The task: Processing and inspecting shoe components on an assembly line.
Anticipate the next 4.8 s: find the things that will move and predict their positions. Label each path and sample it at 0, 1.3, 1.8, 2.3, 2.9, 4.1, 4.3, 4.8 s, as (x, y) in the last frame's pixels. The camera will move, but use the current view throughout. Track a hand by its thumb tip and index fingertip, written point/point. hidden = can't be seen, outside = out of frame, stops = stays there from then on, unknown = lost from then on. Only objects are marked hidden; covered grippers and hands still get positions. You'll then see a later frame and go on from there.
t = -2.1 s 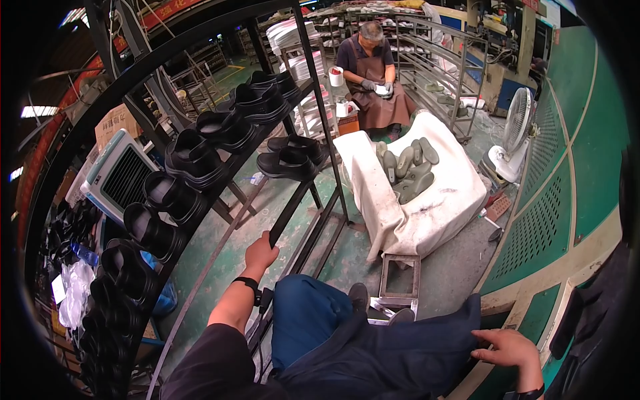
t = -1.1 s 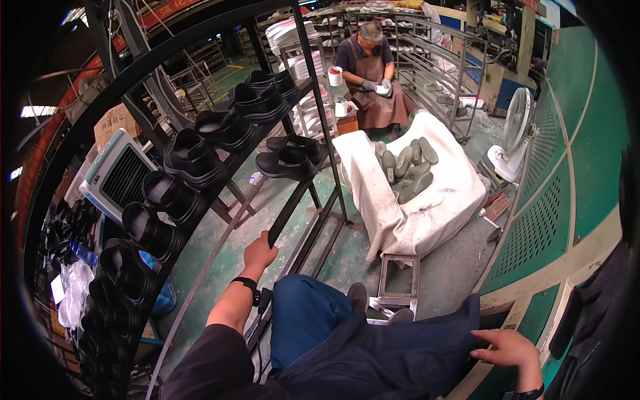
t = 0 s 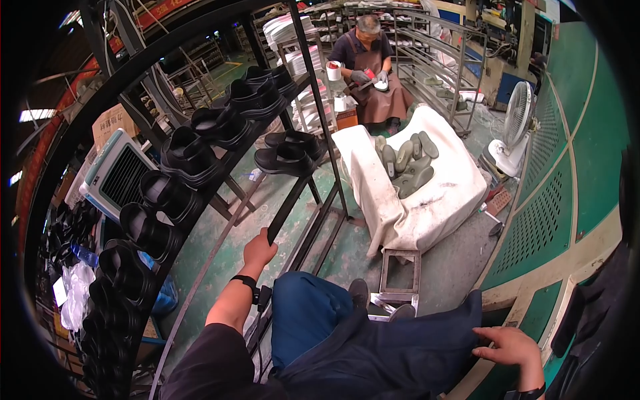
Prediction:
right hand: (475, 354)/(478, 331) (475, 354)/(478, 331) (475, 354)/(478, 330) (475, 355)/(478, 331) (475, 355)/(478, 331) (475, 355)/(477, 331) (475, 355)/(478, 331) (489, 348)/(499, 291)

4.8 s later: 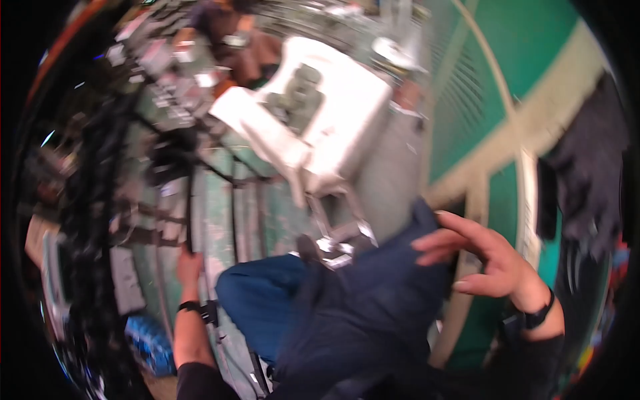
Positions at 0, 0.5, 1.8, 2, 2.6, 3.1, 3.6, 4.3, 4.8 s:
right hand: (454, 291)/(435, 216) (427, 343)/(413, 313) (407, 344)/(389, 337) (415, 345)/(397, 338) (414, 338)/(398, 329) (418, 335)/(410, 328) (421, 340)/(403, 332) (431, 327)/(417, 313) (414, 338)/(395, 323)

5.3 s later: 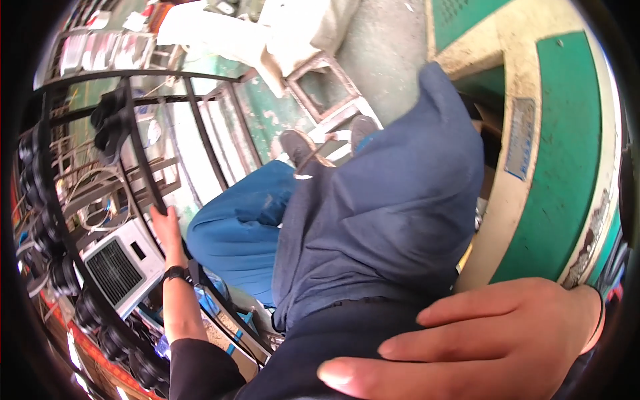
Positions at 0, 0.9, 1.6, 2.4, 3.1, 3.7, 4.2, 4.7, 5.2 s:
black leather slip-on shoe: hidden hidden hidden hidden (337, 197) (341, 205) (346, 204) (347, 205) (352, 191)
left hand: (169, 207)/(157, 206) (170, 206)/(157, 202) (172, 205)/(164, 202) (187, 187)/(166, 121) (293, 216)/(315, 181) (308, 151)/(321, 139) (311, 148)/(312, 126) (310, 147)/(318, 124) (313, 147)/(313, 117)
right hand: outside (440, 385)/(405, 385) unknown

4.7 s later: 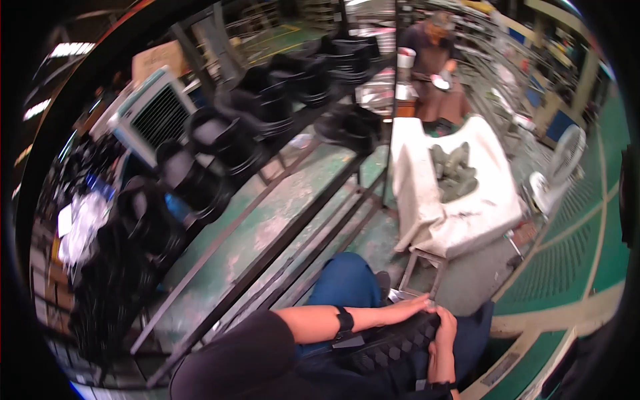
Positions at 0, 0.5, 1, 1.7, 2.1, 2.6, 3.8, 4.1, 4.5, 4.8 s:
black leather slip-on shoe: (393, 342) (400, 338) (392, 340) (378, 348) (390, 339) (409, 334) (319, 282) (338, 270) (414, 295) (387, 253)
olive green shoe last: hidden hidden hidden hidden hidden hidden (451, 196) (469, 159) stops
left hand: (428, 301)/(428, 295) (432, 303)/(432, 290) (425, 286)/(428, 288) (422, 299)/(425, 308) (415, 299)/(423, 303) (400, 329)/(412, 338) (296, 322)/(337, 291) (320, 328)/(331, 265) (413, 340)/(416, 326) (394, 289)/(390, 283)
right hand: (441, 309)/(431, 310) (443, 307)/(430, 305) (436, 295)/(425, 297) (423, 304)/(411, 310) (442, 293)/(428, 298) (465, 287)/(447, 280) (472, 235)/(456, 227) (422, 289)/(401, 283) (428, 315)/(433, 290) (426, 306)/(421, 288)

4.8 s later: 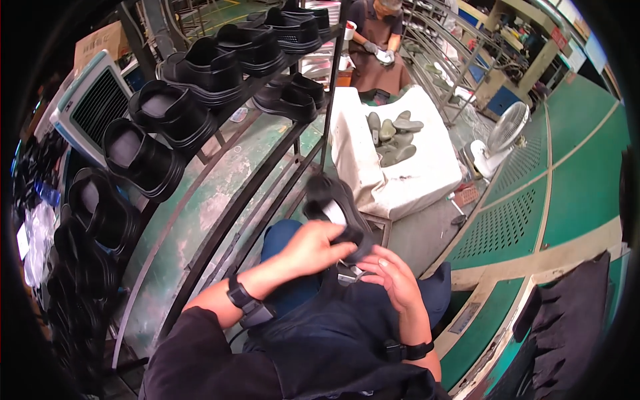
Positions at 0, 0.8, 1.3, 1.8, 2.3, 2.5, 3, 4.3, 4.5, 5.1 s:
black leather slip-on shoe: (338, 212) (293, 150) (275, 125) stops
left hand: (350, 247)/(344, 241) (315, 233)/(317, 219) (300, 215)/(301, 212) (324, 225)/(321, 215) (333, 229)/(330, 218) (332, 228)/(330, 217) (452, 277)/(474, 242) (381, 242)/(385, 253) (376, 245)/(382, 253) (370, 259)/(379, 266)
right hand: (381, 261)/(374, 245) (393, 235)/(381, 224) (571, 320)/(567, 316) (552, 361)/(546, 360) (510, 313)/(513, 301) (472, 288)/(474, 276) (486, 285)/(484, 276) (384, 249)/(374, 253) (378, 251)/(367, 258) (370, 265)/(365, 267)

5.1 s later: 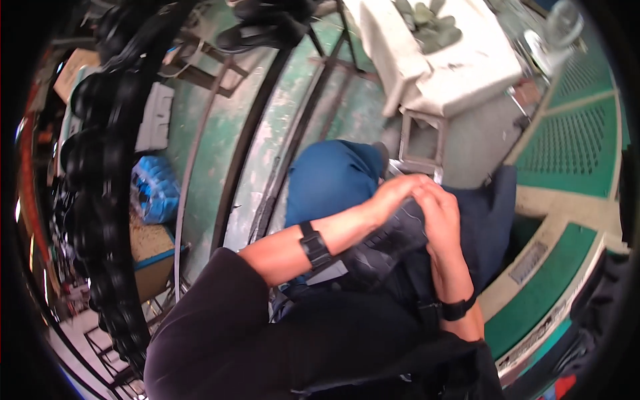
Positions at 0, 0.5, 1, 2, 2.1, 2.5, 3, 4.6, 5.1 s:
black leather slip-on shoe: (385, 243) (401, 241) (414, 258) (252, 210) (244, 218) (266, 227) (199, 168) hidden (232, 68)
left hand: (419, 180)/(432, 189) (411, 165)/(426, 178) (383, 230)/(413, 237) (239, 289)/(233, 162) (251, 289)/(203, 171) (307, 239)/(300, 217) (275, 182)/(247, 180) (341, 129)/(339, 119) (367, 136)/(364, 126)
right hand: (417, 191)/(411, 193) (450, 164)/(432, 167) (468, 143)/(442, 145) (420, 98)/(387, 108) (377, 145)/(341, 163) (312, 191)/(296, 177) (383, 190)/(362, 184) unknown

